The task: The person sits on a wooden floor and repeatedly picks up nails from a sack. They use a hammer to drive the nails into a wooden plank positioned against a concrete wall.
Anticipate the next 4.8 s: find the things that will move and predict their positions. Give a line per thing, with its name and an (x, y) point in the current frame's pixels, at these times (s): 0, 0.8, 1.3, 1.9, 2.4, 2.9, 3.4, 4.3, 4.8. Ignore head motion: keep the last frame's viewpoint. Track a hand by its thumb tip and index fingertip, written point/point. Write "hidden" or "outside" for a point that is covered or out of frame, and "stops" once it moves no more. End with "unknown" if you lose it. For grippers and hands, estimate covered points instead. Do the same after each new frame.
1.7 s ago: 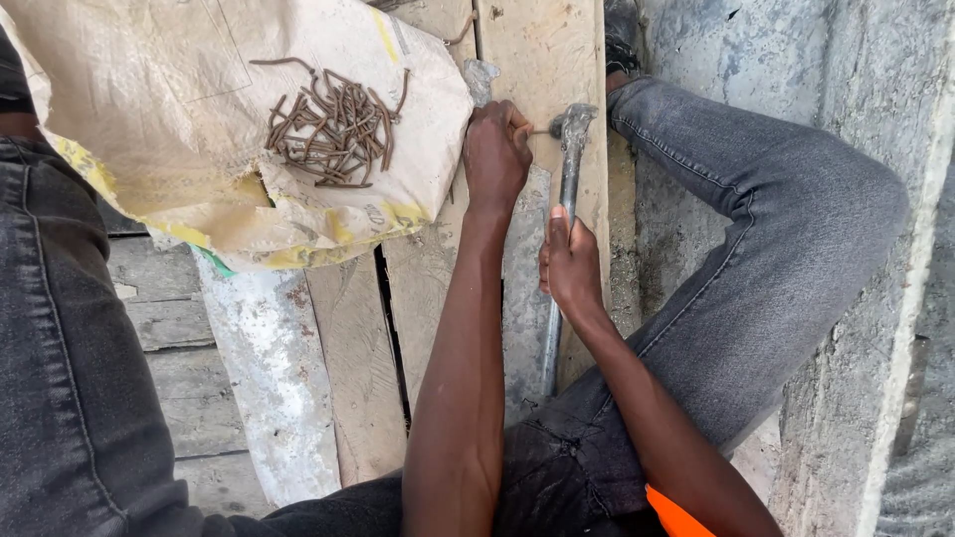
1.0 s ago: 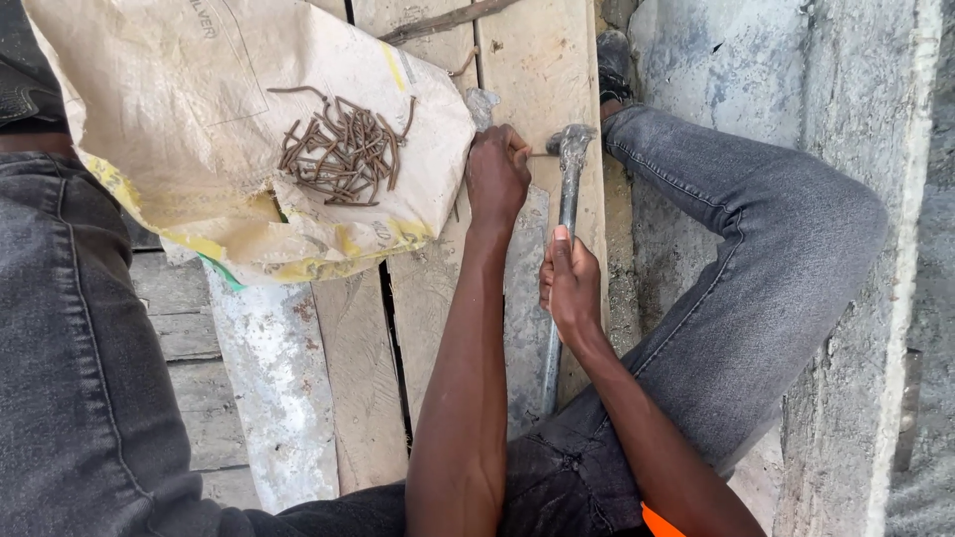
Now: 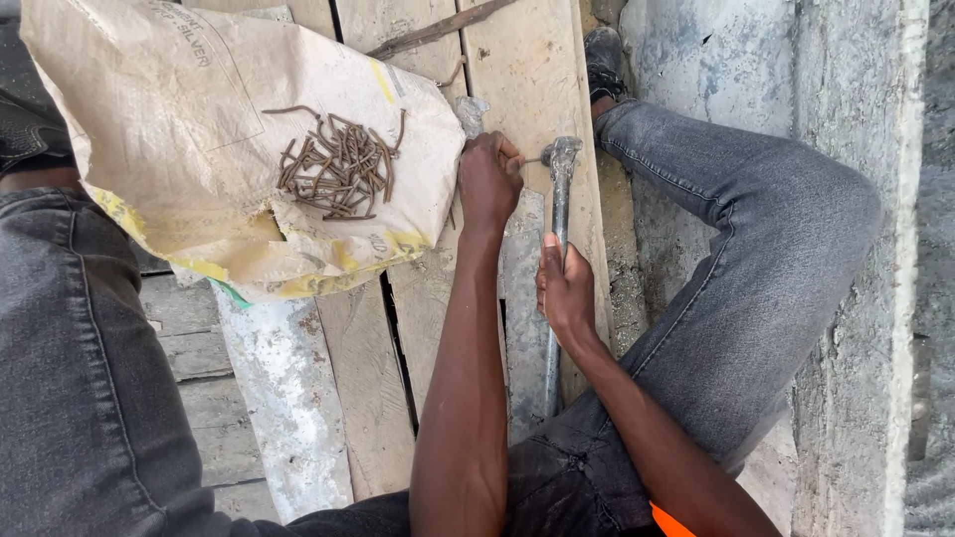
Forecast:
metal claw hammer: (560, 228) (592, 218) (582, 219) (573, 229) (569, 227) (573, 229) (567, 232) (582, 239) (578, 234)
rusty nail: (530, 160) (533, 156) (535, 165) outside hidden hidden hidden hidden hidden
bent rusty nail: (294, 107) (294, 107) (294, 107) (294, 107) (294, 107) (294, 107) (296, 105) (578, 156) (577, 147)
left hand: (521, 163)/(515, 166) (517, 152)/(510, 158) (531, 170)/(520, 168) outside (190, 13)/(176, 33) (256, 128)/(275, 121) (255, 120)/(269, 109) (531, 175)/(524, 187) (530, 150)/(527, 142)
right hand: (552, 237)/(544, 268) (579, 231)/(565, 261) (575, 225)/(562, 255) (559, 233)/(562, 270) (548, 226)/(558, 263) (556, 231)/(566, 268) (547, 236)/(561, 269) (569, 221)/(562, 253) (563, 218)/(557, 251)

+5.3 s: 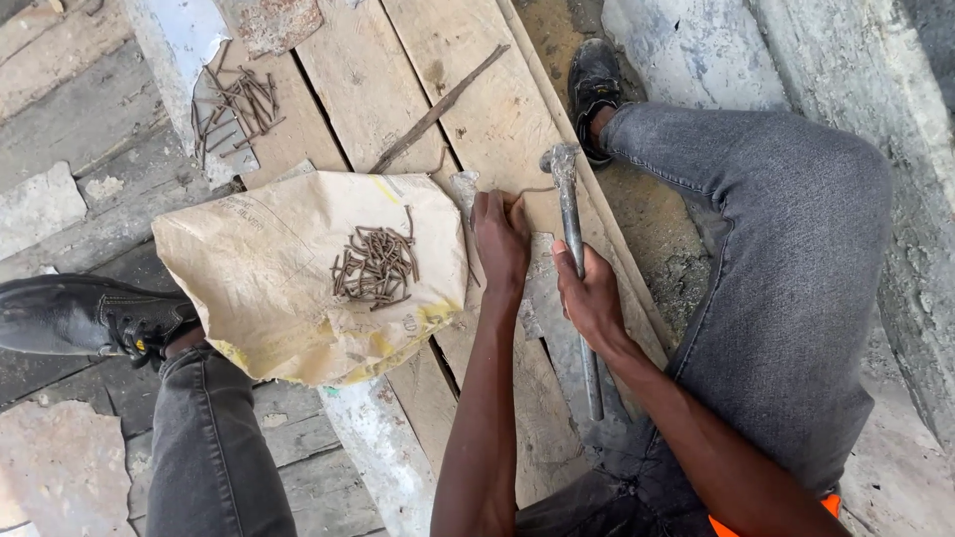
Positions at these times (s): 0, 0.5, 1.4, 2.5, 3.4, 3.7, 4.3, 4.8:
metal claw hammer: (573, 239) (565, 243) (591, 228) (623, 235) (601, 251) (607, 244) outside outside
bent rusty nail: (530, 189) (515, 200) (518, 203) (542, 197) (549, 194) (534, 162) (879, 112) outside
left hand: (521, 199)/(513, 206) (518, 203)/(516, 205) (521, 203)/(517, 211) (547, 200)/(535, 207) (521, 183)/(505, 170) (510, 186)/(508, 181) (738, 142)/(741, 141) (899, 209)/(882, 221)
right hand: (558, 244)/(563, 277) (565, 255)/(561, 286) (584, 245)/(577, 276) (609, 235)/(610, 266) (582, 246)/(588, 272) (586, 241)/(591, 264) outside/(912, 378) outside

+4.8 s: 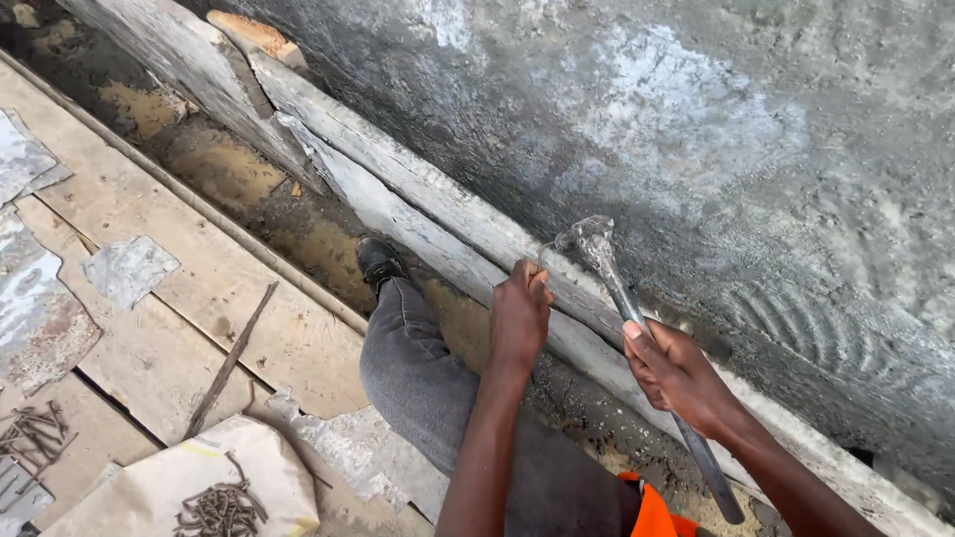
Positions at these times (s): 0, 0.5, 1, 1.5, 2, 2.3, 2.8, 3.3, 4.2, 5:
metal claw hammer: (628, 313) (618, 312) (624, 314) (670, 324) (696, 358) (713, 372) (746, 375) (769, 372) (783, 351) (807, 334)
bent rusty nail: (540, 257) (543, 268) (545, 268) (584, 284) (631, 323) (633, 317) (631, 311) stops
left hand: (543, 276)/(545, 286) (542, 285)/(543, 291) (544, 288)/(547, 294) (568, 303)/(570, 308) (631, 335)/(626, 349) (628, 333)/(629, 349) stops
right hand: (638, 326)/(628, 359) (623, 321)/(618, 354) (629, 322)/(628, 357) (676, 335)/(667, 366) (707, 373)/(692, 399) (715, 392)/(702, 411) (743, 402)/(732, 431) (758, 399)/(744, 437) (770, 389)/(758, 426) (799, 381)/(789, 418)

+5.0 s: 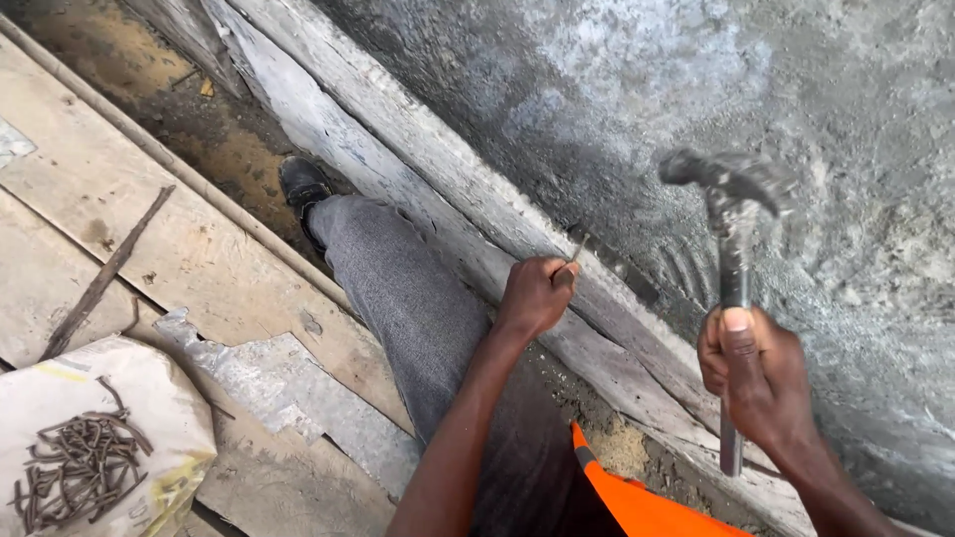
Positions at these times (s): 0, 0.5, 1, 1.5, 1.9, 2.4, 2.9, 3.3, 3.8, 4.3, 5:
metal claw hammer: (734, 279) (769, 268) (768, 272) (770, 264) (714, 279) (707, 289) (650, 309) (646, 311) (670, 316) (706, 292) (834, 286)
right hand: (721, 321)/(705, 356) (743, 318)/(721, 347) (746, 325)/(722, 356) (743, 318)/(720, 348) (715, 311)/(706, 351) (711, 311)/(700, 350) (659, 332)/(643, 344) (656, 320)/(651, 360) (680, 327)/(665, 370) (715, 312)/(690, 355) (788, 337)/(741, 353)

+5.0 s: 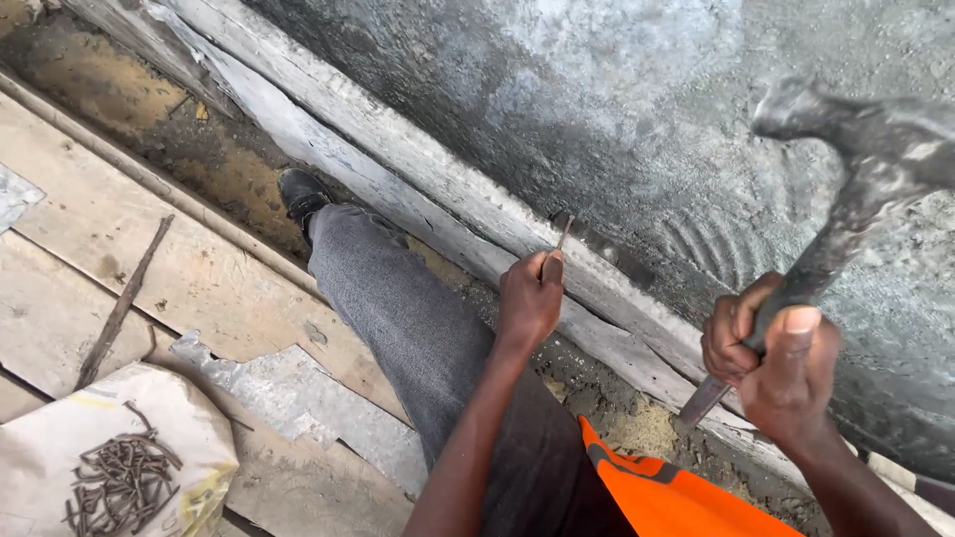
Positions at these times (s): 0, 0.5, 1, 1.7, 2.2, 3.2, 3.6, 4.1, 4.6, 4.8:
metal claw hammer: (818, 261) (816, 261) (803, 253) (787, 256) (672, 282) (631, 272) (637, 277) (643, 264) (641, 314) (648, 304)
bent rusty nail: (563, 234) (564, 237) (560, 235) (562, 234) (558, 231) (594, 277) (585, 303) (575, 266) (563, 255) (562, 250)
left hand: (554, 254)/(561, 284) (554, 258)/(560, 287) (551, 260)/(562, 287) (555, 255)/(563, 286) (557, 247)/(551, 276) (590, 311)/(583, 352) (567, 290)/(575, 319) (545, 263)/(545, 261) (547, 275)/(546, 278) (551, 274)/(547, 283)
right hand: (768, 320)/(726, 337) (770, 321)/(735, 340) (779, 305)/(743, 332) (751, 306)/(716, 338) (673, 306)/(664, 339) (603, 297)/(581, 294) (605, 303)/(601, 304) (617, 284)/(609, 287) (660, 323)/(632, 352) (662, 319)/(636, 345)

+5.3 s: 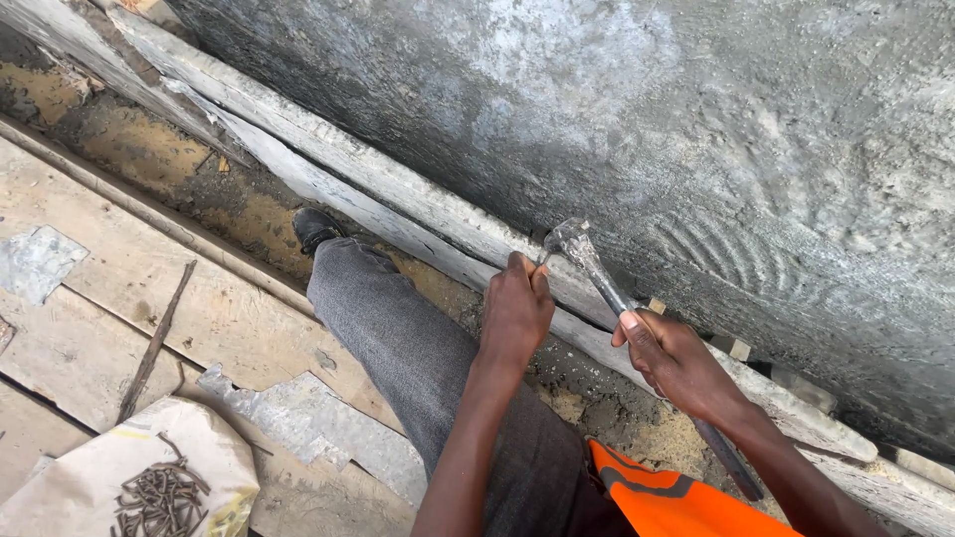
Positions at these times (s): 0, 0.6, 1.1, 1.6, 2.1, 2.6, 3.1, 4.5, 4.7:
metal claw hammer: (622, 307) (638, 297) (647, 297) (647, 317) (626, 302) (630, 291) (623, 302) (710, 254) (633, 294)
bent rusty nail: (543, 258) (550, 250) (549, 249) (550, 259) (548, 250) (548, 246) (547, 257) (555, 243) (555, 249)
left hand: (541, 276)/(539, 290) (537, 272)/(548, 296) (543, 274)/(553, 289) (539, 272)/(553, 295) (541, 270)/(556, 288) (553, 275)/(545, 287) (547, 278)/(551, 282) (550, 268)/(555, 276) (550, 266)/(559, 279)
right hand: (637, 317)/(620, 350) (650, 308)/(627, 339) (658, 317)/(646, 339) (661, 320)/(654, 366) (652, 310)/(644, 355) (644, 307)/(637, 346) (636, 312)/(633, 350) (698, 298)/(683, 335) (646, 305)/(646, 349)

